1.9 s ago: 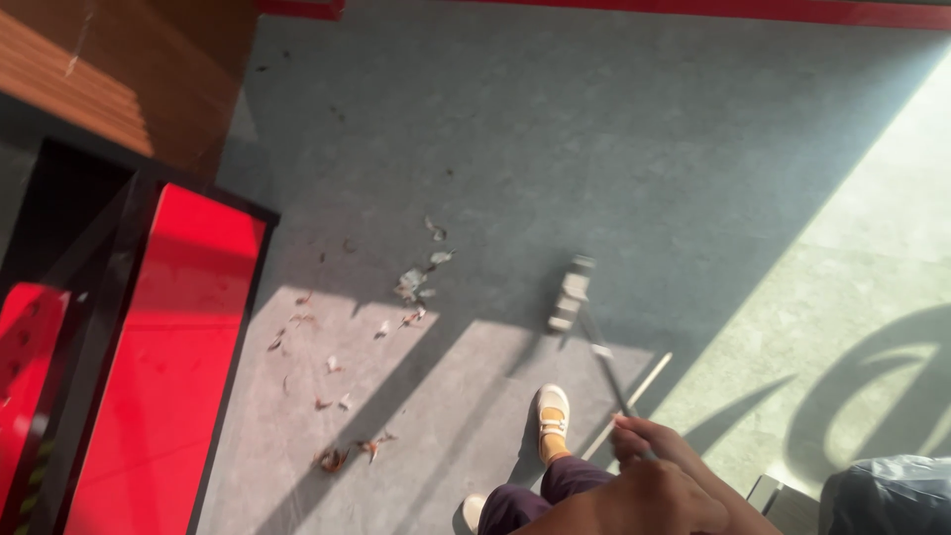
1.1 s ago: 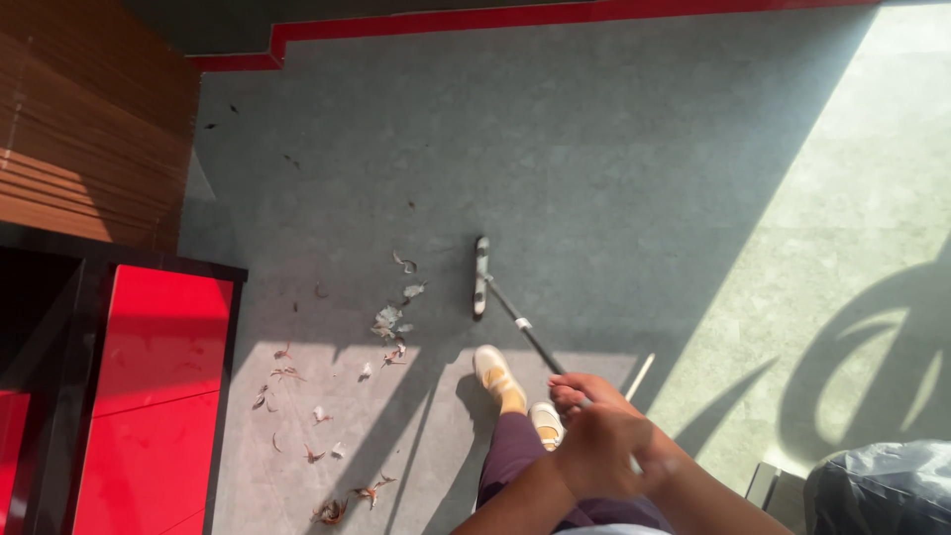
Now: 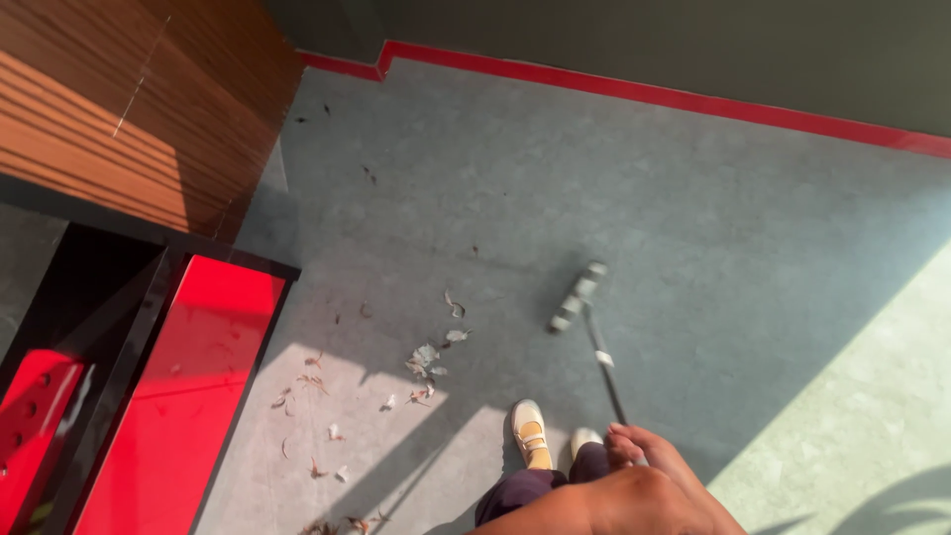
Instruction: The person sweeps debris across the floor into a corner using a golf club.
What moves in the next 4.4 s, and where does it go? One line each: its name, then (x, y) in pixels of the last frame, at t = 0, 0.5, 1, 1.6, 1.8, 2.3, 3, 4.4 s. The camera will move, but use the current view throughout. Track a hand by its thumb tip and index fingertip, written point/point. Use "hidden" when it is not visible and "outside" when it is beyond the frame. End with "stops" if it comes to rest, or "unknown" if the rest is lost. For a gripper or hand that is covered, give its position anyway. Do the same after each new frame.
broom with red handle and white head: (596, 333) (503, 305) (474, 347) outside outside (422, 476) outside outside
pile of dry leaves and paper scraps: (394, 386) (394, 386) (394, 386) (394, 386) (394, 386) (363, 471) (337, 469) (337, 469)
left hand: (688, 525)/(674, 515) (648, 397)/(633, 405) (686, 378)/(667, 390) (585, 512)/(583, 527) (568, 491)/(565, 495) (591, 428)/(586, 420) outside/(510, 519) (342, 500)/(353, 496)
right hand: (613, 423)/(629, 441) (558, 361)/(573, 364) (568, 366)/(574, 375) outside (529, 521)/(526, 516) (512, 442)/(505, 434) (462, 491)/(472, 489) outside

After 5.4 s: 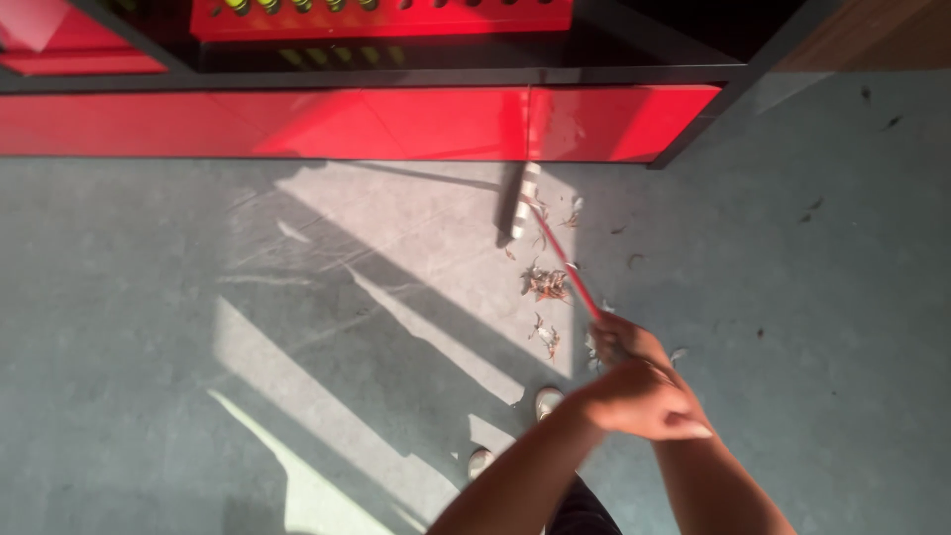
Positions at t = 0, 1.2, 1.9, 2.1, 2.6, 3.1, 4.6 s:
broom with red handle and white head: (551, 239) (693, 340) (608, 371) (636, 418) (586, 468) (584, 518) (429, 438)
pile of dry leaves and paper scraps: (562, 294) (616, 348) (598, 353) (604, 361) (673, 375) stops
left hand: (700, 440)/(672, 424) outside outside outside outside outside outside
right hand: (597, 320)/(608, 335) (728, 459)/(726, 464) (656, 465)/(663, 483) (667, 483)/(673, 499) (635, 520)/(635, 530) outside (528, 498)/(546, 510)

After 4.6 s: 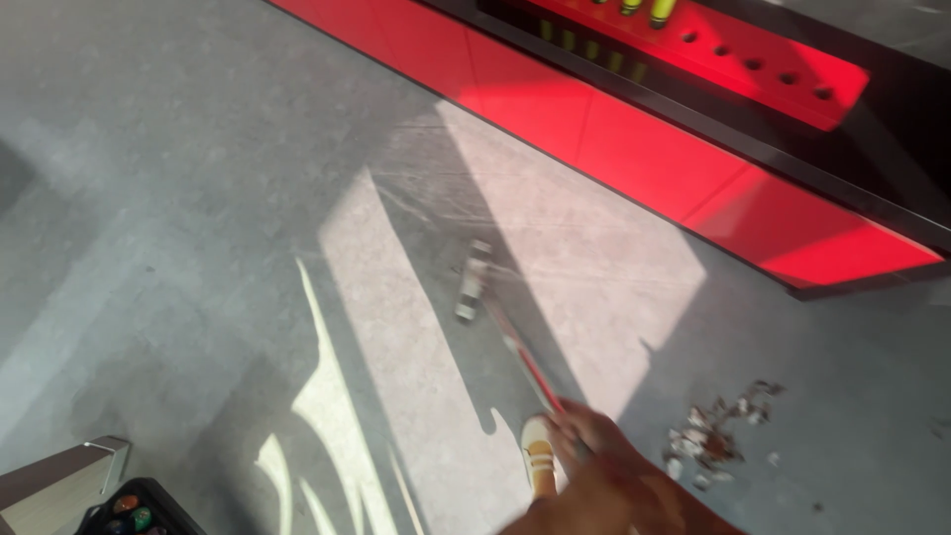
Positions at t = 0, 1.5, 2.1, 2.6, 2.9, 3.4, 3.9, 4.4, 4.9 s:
broom with red handle and white head: (502, 321) (679, 277) (720, 304) (862, 427) (757, 366) (814, 456) (644, 328) (818, 428) (781, 377)
pile of dry leaves and paper scraps: (713, 435) (713, 435) (713, 435) (713, 435) (713, 435) (736, 442) (751, 464) stops
left hand: (647, 527)/(633, 512) (728, 492)/(715, 479) outside/(804, 523) outside outside outside outside outside outside
right hand: (559, 415)/(570, 433) (711, 383)/(700, 391) (738, 400)/(736, 415) outside/(830, 534) (775, 493)/(782, 509) outside (660, 423)/(665, 434) outside (811, 502)/(810, 518)

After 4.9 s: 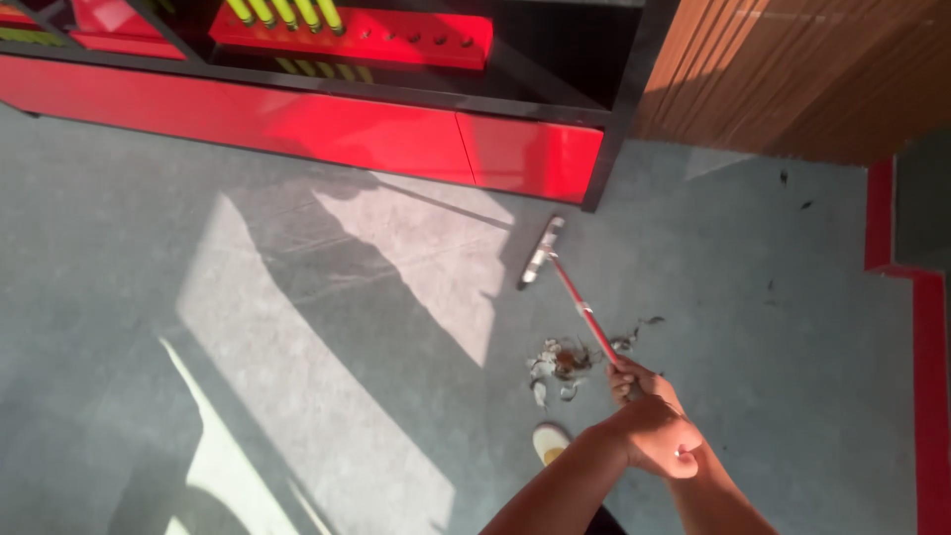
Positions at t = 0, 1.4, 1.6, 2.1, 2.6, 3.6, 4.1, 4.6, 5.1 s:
broom with red handle and white head: (569, 285) outside outside (705, 496) (675, 460) (536, 431) (592, 357) (714, 296) (800, 247)
pile of dry leaves and paper scraps: (568, 364) (677, 445) (766, 402) stops
left hand: (687, 469)/(677, 465) outside outside outside outside outside (793, 513)/(801, 497) (937, 491)/(923, 485) outside
right hand: (621, 375)/(624, 388) outside outside outside outside (649, 505)/(629, 495) (668, 427)/(674, 440) (783, 396)/(778, 400) (859, 328)/(859, 331)

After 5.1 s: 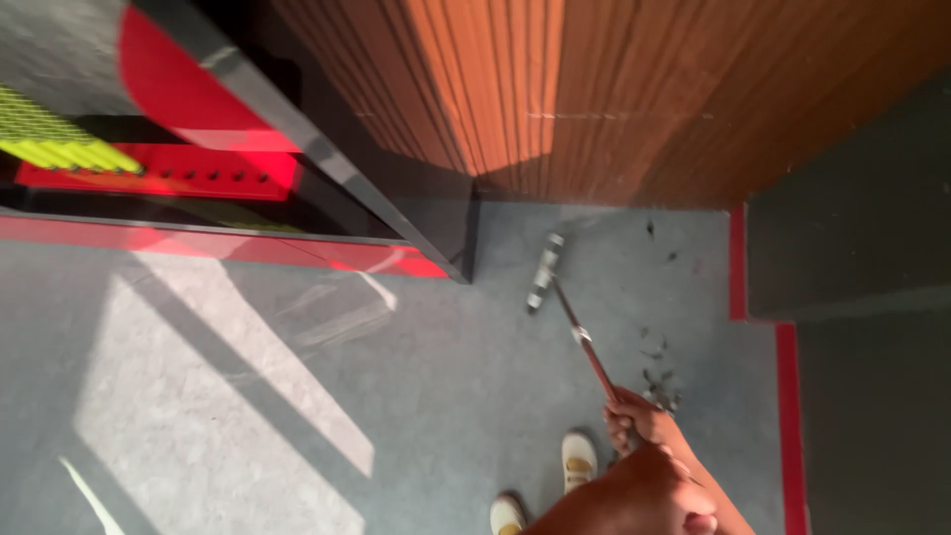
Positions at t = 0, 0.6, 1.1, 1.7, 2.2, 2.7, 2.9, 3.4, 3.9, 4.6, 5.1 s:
broom with red handle and white head: (566, 308) (700, 324) (746, 363) (687, 376) (557, 364) (562, 445) (479, 484) (594, 473) (573, 526) (594, 490) (614, 516)
pile of dry leaves and paper scraps: (660, 389) (660, 389) (660, 389) (660, 389) (660, 389) (660, 389) (660, 389) (600, 433) (630, 403) (635, 454) outside
left hand: (693, 509)/(678, 505) outside outside outside outside outside outside outside outside outside outside
right hand: (608, 396)/(607, 400) (754, 426)/(746, 430) (792, 476)/(784, 483) (709, 476)/(707, 484) (590, 457)/(589, 454) outside/(571, 529) outside outside/(637, 525) outside outside outside

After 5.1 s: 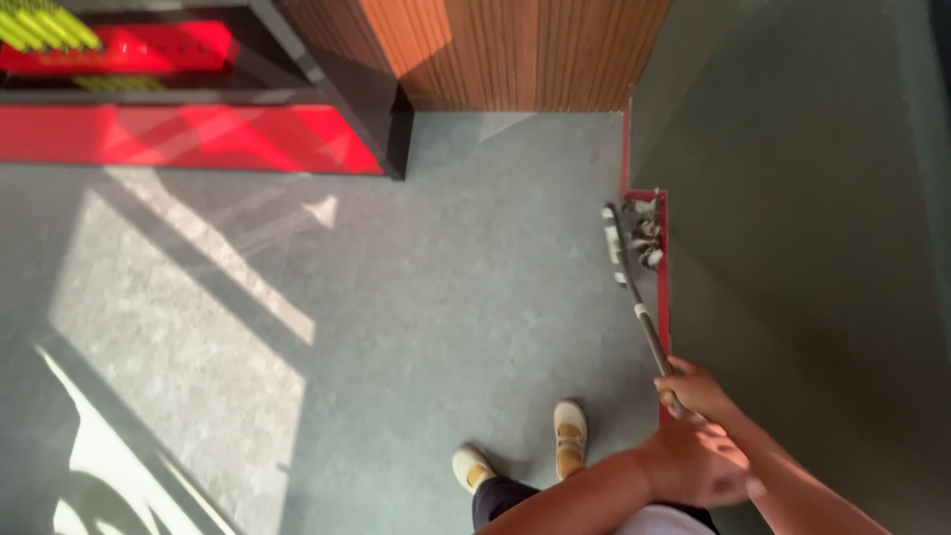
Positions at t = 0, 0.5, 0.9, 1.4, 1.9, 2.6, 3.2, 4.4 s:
broom with red handle and white head: (630, 282) (557, 348) (536, 400) (349, 518) outside (421, 463) (376, 433) (240, 381)
pile of dry leaves and paper scraps: (646, 233) (595, 448) (595, 448) (595, 448) (595, 448) (595, 448) hidden hidden
left hand: (751, 492)/(723, 478) (701, 522)/(672, 500) outside outside outside outside (514, 504)/(511, 502) (375, 401)/(377, 396)
right hand: (652, 380)/(652, 366) (607, 409)/(615, 420) (563, 445)/(562, 457) (542, 500)/(538, 501) outside (470, 469)/(479, 480) (445, 432)/(449, 443) (304, 409)/(299, 394)

